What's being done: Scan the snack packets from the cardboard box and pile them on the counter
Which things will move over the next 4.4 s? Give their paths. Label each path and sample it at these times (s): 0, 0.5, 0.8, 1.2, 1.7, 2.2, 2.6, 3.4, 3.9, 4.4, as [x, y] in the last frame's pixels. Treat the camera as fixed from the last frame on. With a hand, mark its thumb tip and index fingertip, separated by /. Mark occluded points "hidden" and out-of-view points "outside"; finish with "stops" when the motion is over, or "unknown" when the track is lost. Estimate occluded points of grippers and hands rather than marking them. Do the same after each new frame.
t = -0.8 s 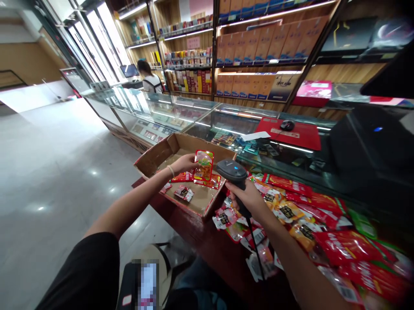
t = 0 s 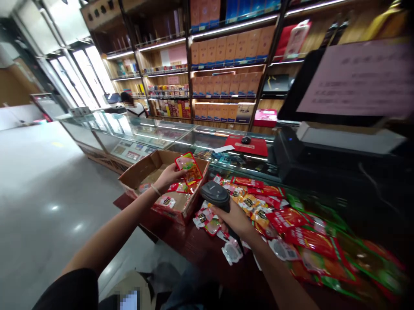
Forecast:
black handheld barcode scanner: [216, 196] [285, 217] [374, 259] [378, 257] [275, 204] [204, 182] [195, 177] [200, 175] [210, 179] [231, 191]
red-edged yellow snack packet: [189, 169] [246, 186] [303, 218] [323, 239] stops
long red snack packet: [179, 187] [179, 187] [179, 187] [179, 187] [179, 187] [179, 187] [172, 184] [169, 180] [182, 163] [195, 165]
left hand: [193, 171]/[191, 167] [248, 186]/[242, 181] [306, 216]/[297, 209] [310, 218]/[312, 208] [220, 181]/[221, 176] [166, 181]/[169, 177] [166, 185]/[170, 178] [170, 177]/[170, 176] [182, 162]/[184, 160] [199, 169]/[198, 166]
right hand: [212, 206]/[217, 204] [279, 225]/[280, 223] [361, 262]/[362, 269] [364, 260]/[365, 270] [266, 212]/[274, 229] [199, 189]/[207, 198] [190, 184]/[196, 186] [196, 180]/[201, 184] [205, 187]/[210, 184] [226, 199]/[230, 201]

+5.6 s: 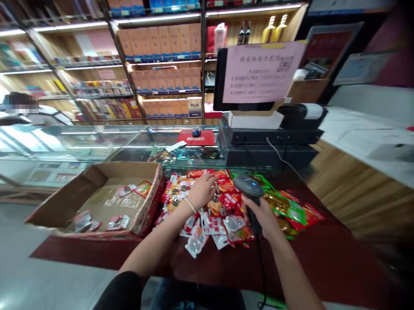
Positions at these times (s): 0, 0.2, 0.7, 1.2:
black handheld barcode scanner: [249, 189] [221, 183] [163, 174] [158, 172]
left hand: [218, 187]/[221, 180] [189, 181]/[191, 173] [132, 187]/[136, 178] [145, 192]/[149, 184]
right hand: [242, 196]/[246, 203] [213, 191]/[220, 202] [157, 184]/[166, 192] [153, 181]/[159, 184]

